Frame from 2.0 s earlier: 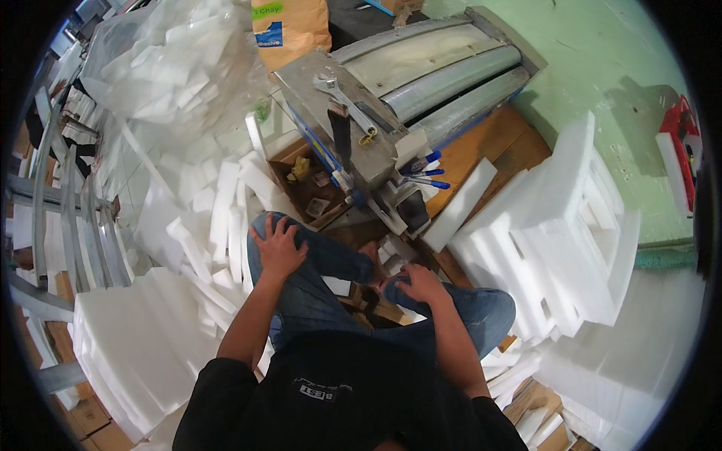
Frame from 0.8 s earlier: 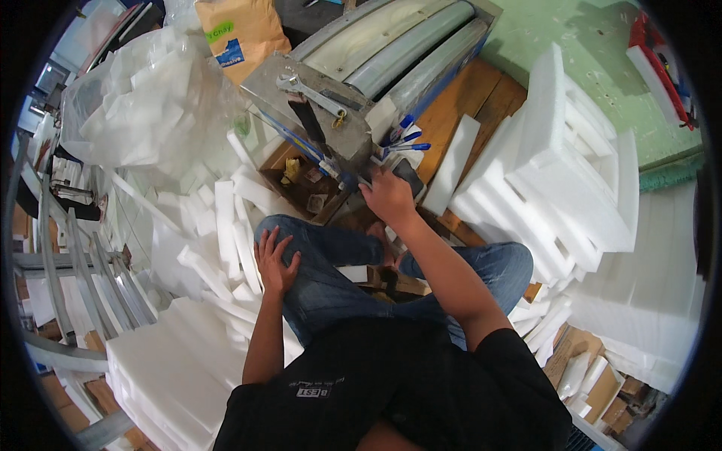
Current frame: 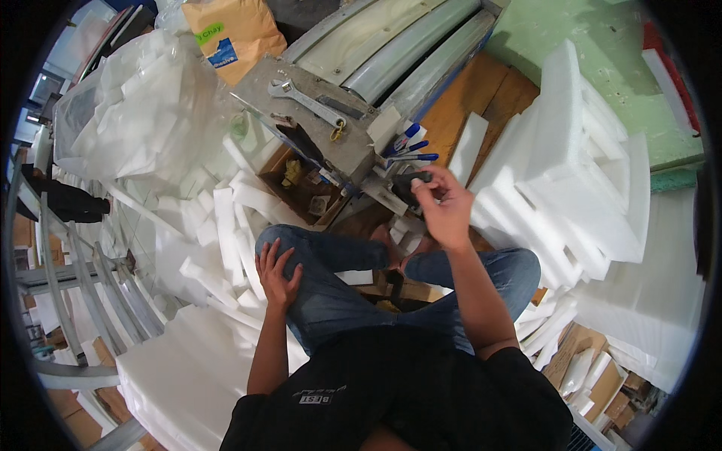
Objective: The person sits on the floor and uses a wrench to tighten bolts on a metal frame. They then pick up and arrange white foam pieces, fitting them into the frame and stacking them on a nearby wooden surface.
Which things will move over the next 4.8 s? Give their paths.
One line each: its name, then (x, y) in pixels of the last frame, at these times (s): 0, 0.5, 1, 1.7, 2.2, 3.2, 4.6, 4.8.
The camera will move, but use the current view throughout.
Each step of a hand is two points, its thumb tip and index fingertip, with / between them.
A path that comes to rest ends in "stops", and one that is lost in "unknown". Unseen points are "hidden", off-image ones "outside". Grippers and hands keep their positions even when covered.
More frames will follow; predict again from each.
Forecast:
small flat metal scraper blade: (341, 107) (341, 107) (341, 107) (341, 107) (341, 107) (341, 107) (345, 86) hidden
right hand: (415, 184)/(421, 171) (393, 198)/(397, 184) (378, 203)/(382, 189) (357, 112)/(359, 99) (362, 112)/(357, 103) (351, 91)/(342, 84) (362, 82)/(357, 78) (349, 83)/(349, 80)

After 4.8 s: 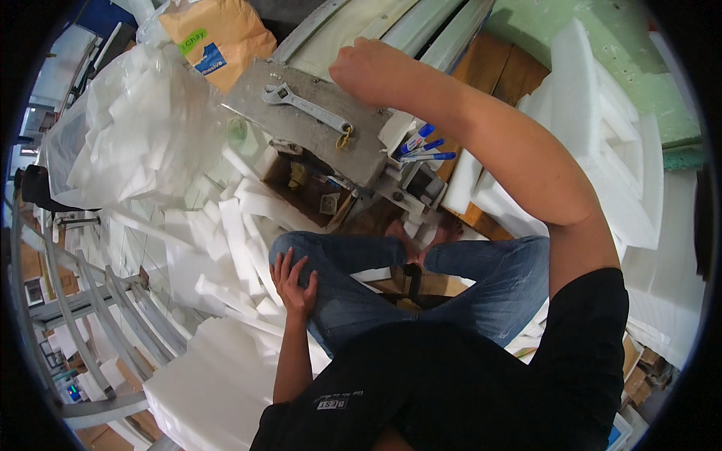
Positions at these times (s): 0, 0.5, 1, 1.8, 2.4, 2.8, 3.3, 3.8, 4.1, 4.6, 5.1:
small flat metal scraper blade: hidden hidden hidden hidden (430, 65) (463, 100) (460, 116) (454, 116) (421, 93) (398, 96) (396, 100)
right hand: (352, 80)/(351, 76) (360, 82)/(359, 80) (352, 80)/(351, 77) (356, 75)/(355, 73) (448, 79)/(456, 84) (476, 121)/(474, 125) (470, 143)/(467, 139) (469, 140)/(470, 135) (446, 119)/(444, 110) (416, 114)/(416, 117) (411, 120)/(412, 118)

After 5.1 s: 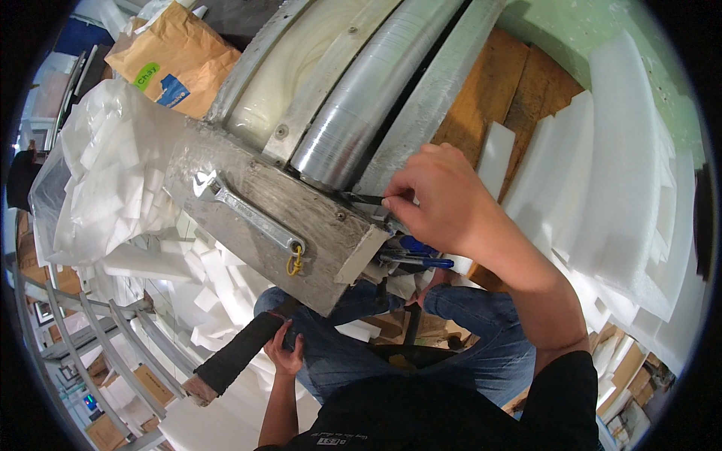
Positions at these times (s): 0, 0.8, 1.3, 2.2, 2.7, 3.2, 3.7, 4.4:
small flat metal scraper blade: (363, 198) (435, 182) (605, 320) (574, 89) (635, 70) hidden outside outside
stack of white foam frames: (604, 197) (604, 197) (604, 197) (600, 234) (622, 210) stops
left hand: (302, 337)/(291, 324) (297, 329)/(288, 316) (318, 333)/(309, 318) (558, 288)/(542, 248) (486, 381)/(487, 352) (353, 387)/(332, 352) (352, 352)/(307, 344) (343, 347)/(304, 359)
right hand: (394, 203)/(395, 198) (471, 205)/(473, 195) (596, 355)/(592, 329) (604, 111)/(600, 110) (677, 111)/(663, 117) unknown

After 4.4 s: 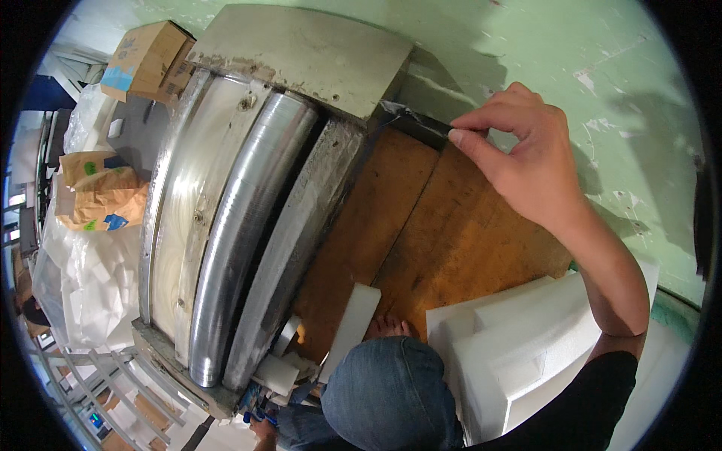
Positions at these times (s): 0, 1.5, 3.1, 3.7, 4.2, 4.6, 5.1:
small flat metal scraper blade: (417, 120) (323, 92) (310, 93) stops
right hand: (464, 134)/(464, 128) (364, 83)/(370, 85) (340, 70)/(342, 73) (341, 72)/(344, 73) (315, 94)/(317, 95) (331, 92)/(341, 96) (335, 92)/(342, 95)

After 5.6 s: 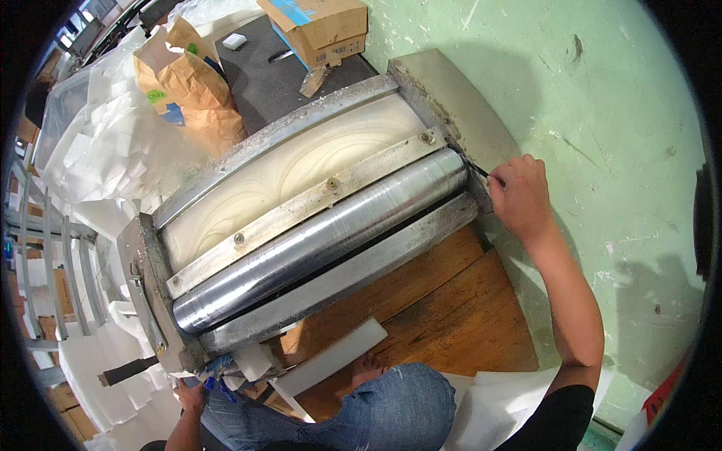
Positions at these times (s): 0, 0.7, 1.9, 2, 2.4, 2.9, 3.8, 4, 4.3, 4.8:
small flat metal scraper blade: (476, 168) (486, 172) (346, 244) (307, 282) (190, 334) (146, 312) (145, 321) stops
left hand: (204, 386)/(175, 374) (205, 387)/(180, 382) (208, 380)/(195, 365) (208, 384)/(197, 368) (210, 396)/(203, 373) stops
right hand: (493, 179)/(495, 181) (514, 184)/(515, 180) (408, 280)/(423, 270) (367, 313)/(385, 302) (222, 369)/(240, 363) (160, 330)/(167, 330) (157, 332)/(164, 335) (186, 386)/(192, 386) outside outside

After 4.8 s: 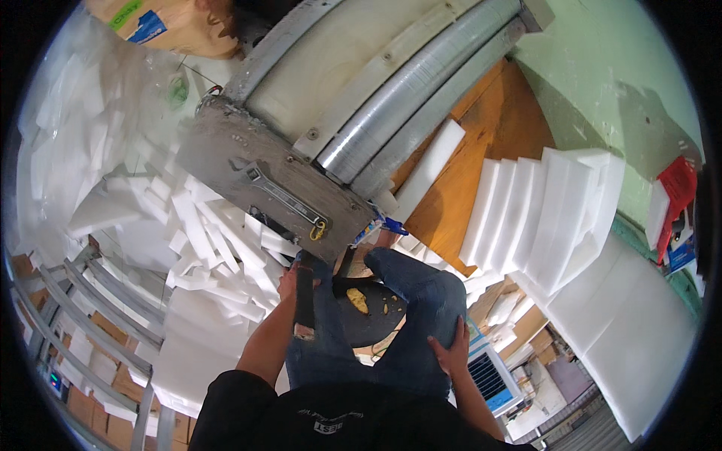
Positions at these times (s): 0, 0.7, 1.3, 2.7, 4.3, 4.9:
left hand: (316, 282)/(298, 265) (274, 250)/(265, 242) (279, 244)/(254, 231) (293, 270)/(277, 256) (278, 275)/(262, 265) (278, 270)/(262, 261)
right hand: (432, 340)/(463, 317) (443, 311)/(470, 292) (431, 307)/(460, 299) (371, 300)/(369, 289) (336, 278)/(336, 267) (291, 290)/(307, 250)

